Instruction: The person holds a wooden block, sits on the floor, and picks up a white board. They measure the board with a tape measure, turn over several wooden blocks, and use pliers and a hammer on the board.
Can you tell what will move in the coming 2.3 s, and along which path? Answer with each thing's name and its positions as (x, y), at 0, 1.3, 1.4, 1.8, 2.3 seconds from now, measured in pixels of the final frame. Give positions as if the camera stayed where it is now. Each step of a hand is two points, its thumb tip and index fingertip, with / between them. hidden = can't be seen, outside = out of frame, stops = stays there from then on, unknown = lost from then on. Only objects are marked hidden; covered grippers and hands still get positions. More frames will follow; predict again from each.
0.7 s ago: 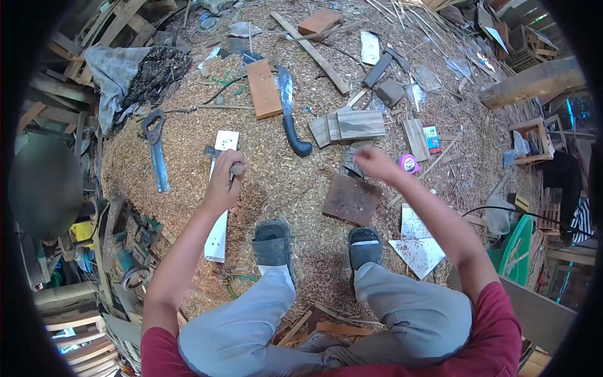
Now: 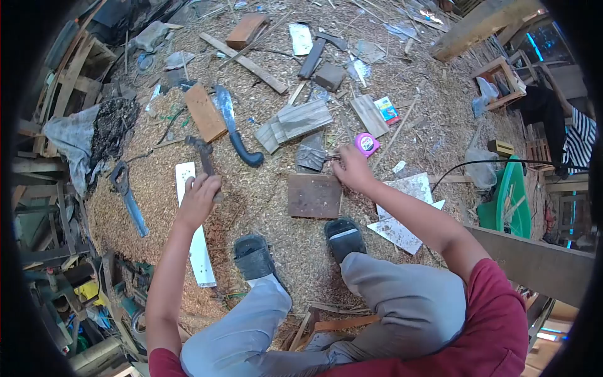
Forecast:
hammer with dark handle: (206, 164) (209, 186) stops
left hand: (214, 196)/(218, 184) (190, 240)/(190, 224) (170, 253)/(166, 235) outside/(158, 374) (201, 350)/(193, 340)
right hand: (334, 166)/(338, 151) (311, 199)/(310, 172) (316, 200)/(315, 172) (359, 191)/(369, 171) (371, 210)/(363, 190)

